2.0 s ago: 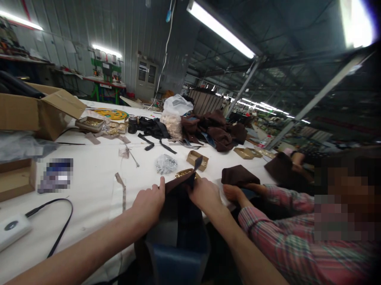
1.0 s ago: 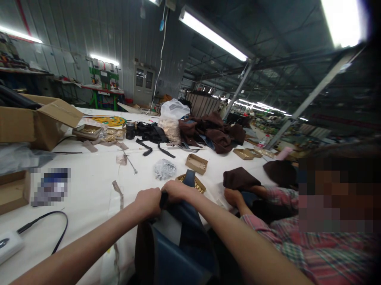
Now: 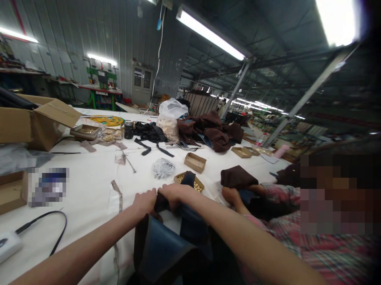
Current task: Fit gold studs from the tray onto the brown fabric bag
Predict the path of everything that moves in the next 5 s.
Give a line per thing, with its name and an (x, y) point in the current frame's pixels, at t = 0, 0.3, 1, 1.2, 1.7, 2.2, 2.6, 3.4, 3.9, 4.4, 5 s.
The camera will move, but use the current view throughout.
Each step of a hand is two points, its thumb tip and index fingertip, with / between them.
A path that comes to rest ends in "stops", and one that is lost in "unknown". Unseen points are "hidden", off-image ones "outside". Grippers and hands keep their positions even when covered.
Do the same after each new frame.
brown fabric bag with blue lining: (170, 241) (171, 235) (169, 227) (166, 237) (172, 241) (174, 241) (173, 244) (175, 253) (169, 254) (189, 259) (187, 258)
left hand: (159, 222)/(156, 195) (162, 209)/(157, 195) (160, 217)/(161, 198) (160, 219)/(160, 196) (160, 215)/(157, 195) (161, 208)/(156, 199) (162, 207)/(156, 199) (171, 211)/(164, 207) (173, 227)/(180, 221) (169, 249)/(180, 244) (177, 261)/(181, 242)
right hand: (175, 212)/(161, 195) (172, 198)/(165, 196) (168, 203)/(162, 197) (170, 201)/(163, 197) (171, 196)/(161, 194) (170, 199)/(163, 197) (172, 199)/(163, 197) (168, 202)/(166, 198) (187, 215)/(180, 213) (202, 232)/(193, 226) (202, 253)/(197, 242)

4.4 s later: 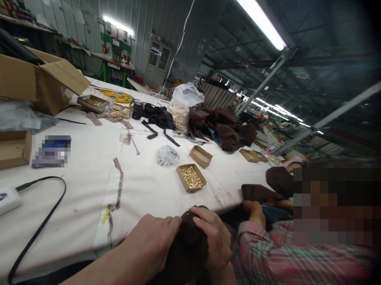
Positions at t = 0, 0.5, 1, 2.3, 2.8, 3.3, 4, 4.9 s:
brown fabric bag with blue lining: (186, 252) (186, 254) (174, 251) (166, 263) (164, 270) (167, 235) (185, 200) (177, 239)
left hand: (166, 237)/(177, 234) (176, 255)/(182, 236) (124, 254)/(151, 232) outside/(124, 284) unknown
right hand: (203, 229)/(196, 222) (201, 250)/(199, 241) (204, 225)/(201, 210) (210, 247)/(204, 235) (198, 249)/(194, 233) (189, 224)/(184, 218) (261, 176)/(254, 177) (197, 225)/(193, 217)

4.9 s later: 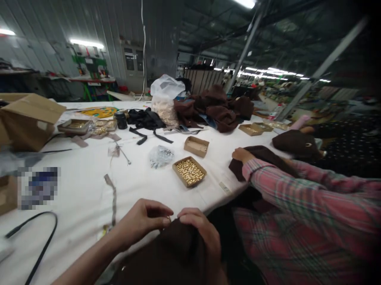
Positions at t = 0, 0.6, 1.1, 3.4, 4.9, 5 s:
brown fabric bag with blue lining: (167, 257) outside outside (144, 256) (125, 266) outside
small gold stud: (168, 218) (158, 240) (157, 242) hidden hidden hidden
left hand: (170, 228)/(171, 221) (155, 240)/(165, 244) (157, 245)/(160, 244) (108, 244)/(116, 233) (97, 283)/(114, 258) outside/(117, 268)
right hand: (188, 232)/(182, 225) (178, 246)/(168, 244) (182, 246)/(171, 244) (175, 212)/(174, 206) (154, 262)/(131, 258) (144, 279)/(119, 264)

